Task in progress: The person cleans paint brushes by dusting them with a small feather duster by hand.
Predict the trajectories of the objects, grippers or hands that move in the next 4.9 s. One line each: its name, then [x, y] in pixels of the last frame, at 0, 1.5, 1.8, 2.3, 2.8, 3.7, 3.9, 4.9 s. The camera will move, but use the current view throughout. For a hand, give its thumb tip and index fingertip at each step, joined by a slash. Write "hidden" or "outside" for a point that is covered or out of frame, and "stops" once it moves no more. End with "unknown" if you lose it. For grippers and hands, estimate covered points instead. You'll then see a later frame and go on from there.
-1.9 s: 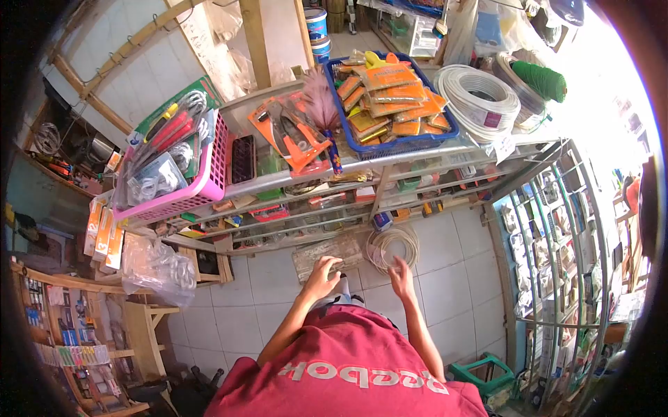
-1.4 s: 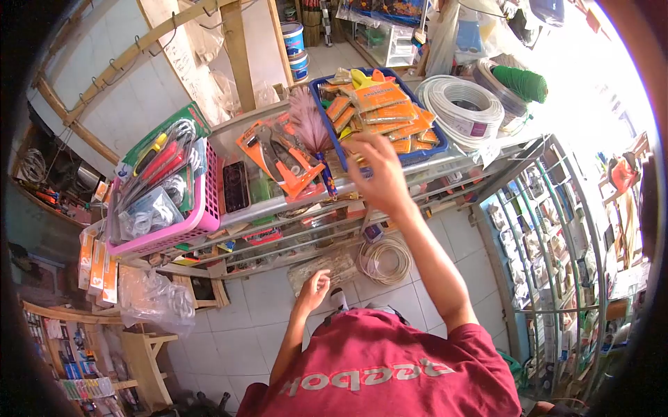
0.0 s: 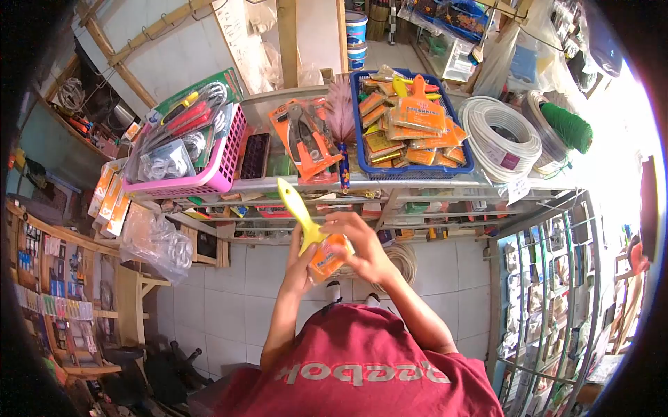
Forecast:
yellow-handled paint brush in orange sleeve: [313, 234] [343, 245] [385, 240] [384, 243] [384, 225] [355, 249] [375, 238] [360, 217]
pink feather duster: [340, 122] [398, 271] [434, 275] [417, 232] [385, 258] [391, 252] [447, 250] [393, 222]
left hand: [314, 245]/[307, 219] [339, 264]/[346, 237] [384, 268]/[378, 235] [380, 275]/[375, 246] [363, 268]/[367, 246] [345, 262]/[355, 236] [358, 262]/[366, 234] [365, 233]/[359, 201]
right hand: [335, 248]/[330, 234] [405, 315]/[408, 319] [433, 301]/[436, 293] [433, 272]/[435, 275] [420, 272]/[424, 275] [414, 277]/[418, 284] [432, 273]/[434, 277] [428, 251]/[430, 255]

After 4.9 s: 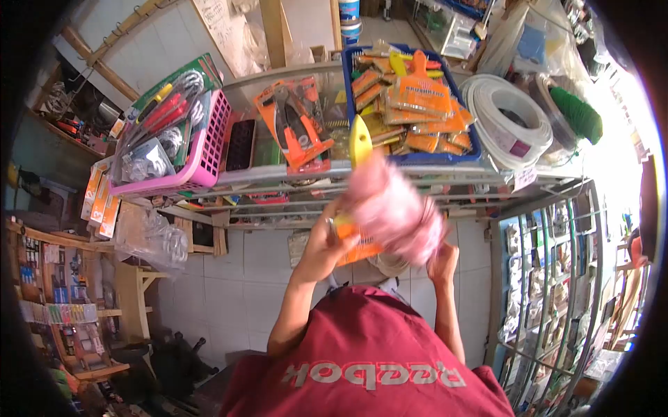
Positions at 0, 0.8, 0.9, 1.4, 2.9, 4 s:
yellow-handled paint brush in orange sleeve: [355, 214] [350, 209] [352, 226] [358, 232] [322, 205] [345, 199]
pink feather duster: [391, 211] [407, 205] [375, 209] [410, 200] [469, 198] [432, 207]
left hand: [360, 236]/[352, 197] [354, 243]/[343, 202] [358, 245]/[348, 204] [355, 256]/[352, 217] [308, 237]/[305, 200] [327, 233]/[330, 199]
right hand: [430, 244]/[432, 248] [417, 243]/[416, 243] [421, 240]/[423, 243] [430, 234]/[429, 230] [427, 243]/[426, 246] [440, 252]/[437, 252]

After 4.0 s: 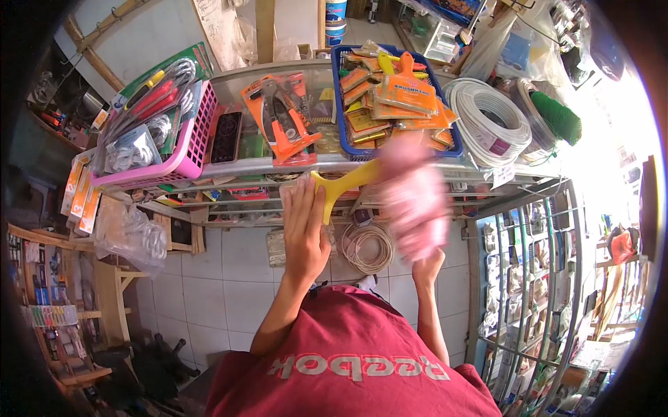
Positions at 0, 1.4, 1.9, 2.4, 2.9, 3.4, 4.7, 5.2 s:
yellow-handled paint brush in orange sleeve: [335, 188] [369, 199] [394, 225] [408, 232] [449, 235] [457, 240] [415, 228] [428, 240]
pink feather duster: [414, 200] [450, 217] [479, 200] [438, 207] [434, 240] [505, 235] [468, 215] [441, 221]
left hand: [316, 222]/[322, 187] [360, 230]/[361, 201] [374, 250]/[384, 225] [399, 244]/[410, 217] [427, 217]/[458, 236] [444, 243]/[462, 241] [393, 221]/[420, 209] [414, 224]/[429, 217]
right hand: [423, 244]/[420, 244] [430, 243]/[433, 242] [440, 247]/[435, 251] [439, 256]/[437, 259] [459, 272]/[457, 273] [474, 270]/[472, 273] [443, 257]/[442, 257] [458, 275]/[459, 274]

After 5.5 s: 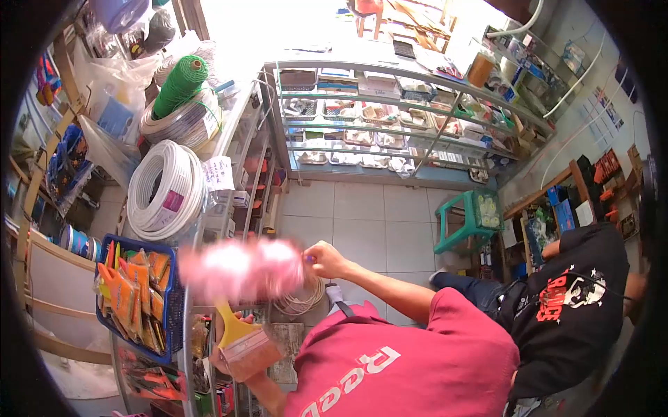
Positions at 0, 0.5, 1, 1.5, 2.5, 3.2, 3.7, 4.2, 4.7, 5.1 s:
yellow-handled paint brush in orange sleeve: [236, 330] [244, 308] [273, 285] [269, 260] [202, 387] [213, 352] [216, 268] [195, 290] [175, 301] [189, 311]
pink feather duster: [245, 269] [262, 314] [290, 213] [280, 241] [216, 261] [200, 265] [203, 199] [197, 197] [219, 291] [187, 250]
left hand: [208, 345]/[222, 314] [229, 340]/[241, 301] [259, 273]/[278, 249] [249, 245]/[267, 226] [200, 411]/[188, 373] [205, 382]/[197, 354] [224, 279]/[212, 276] [218, 307]/[204, 304] [209, 319]/[194, 317] [213, 325]/[199, 324]
right hand: [311, 268]/[307, 265] [323, 278]/[316, 272] [340, 251]/[342, 251] [343, 230]/[341, 228] [250, 308]/[247, 304] [240, 350]/[232, 337] [248, 260]/[239, 256] [239, 229]/[243, 232] [242, 241]/[245, 242] [237, 246]/[239, 247]

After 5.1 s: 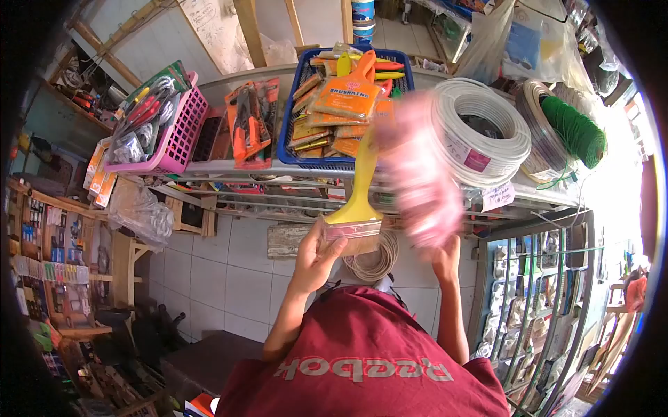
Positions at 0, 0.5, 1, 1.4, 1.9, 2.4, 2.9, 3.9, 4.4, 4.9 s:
yellow-handled paint brush in orange sleeve: [357, 205] [363, 211] [398, 225] [421, 230] [425, 239] [442, 226] [413, 218] [285, 220] [288, 219] [292, 222]
pink feather duster: [420, 175] [502, 199] [434, 205] [485, 196] [416, 227] [489, 203] [425, 208] [450, 189] [385, 206] [366, 240]
left hand: [345, 241]/[342, 217] [345, 242]/[345, 218] [385, 254]/[384, 230] [408, 261]/[406, 246] [418, 257]/[413, 236] [428, 254]/[426, 236] [402, 249]/[399, 224] [269, 250]/[266, 226] [268, 249]/[269, 230] [272, 250]/[274, 228]
right hand: [431, 240]/[428, 240] [444, 240]/[440, 235] [454, 247]/[452, 247] [466, 252]/[462, 249] [457, 260]/[455, 253] [470, 251]/[468, 244] [446, 252]/[445, 253] [385, 249]/[384, 247] [393, 250]/[396, 249] [398, 255]/[400, 261]

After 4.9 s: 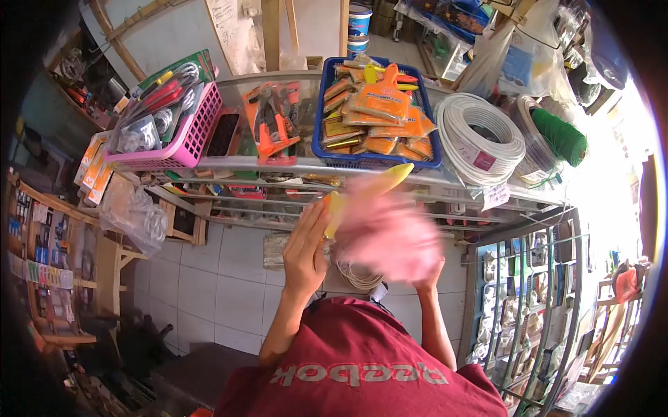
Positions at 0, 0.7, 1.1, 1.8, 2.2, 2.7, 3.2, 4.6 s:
yellow-handled paint brush in orange sleeve: [344, 206] [347, 208] [354, 215] [351, 216] [346, 205] [328, 191] [346, 206] [305, 190]
pink feather duster: [388, 234] [397, 213] [461, 196] [411, 224] [413, 206] [386, 227] [438, 202] [426, 207]
left hand: [319, 236]/[328, 211] [329, 238]/[330, 215] [342, 246]/[336, 223] [331, 244]/[336, 223] [322, 235]/[337, 218] [327, 232]/[333, 218] [327, 237]/[322, 217] [306, 225]/[299, 192]
right hand: [420, 246]/[420, 252] [422, 247]/[420, 250] [421, 243]/[416, 245] [425, 254]/[424, 247] [421, 256]/[418, 259] [422, 260]/[422, 266] [425, 247]/[421, 253] [401, 264]/[399, 269]

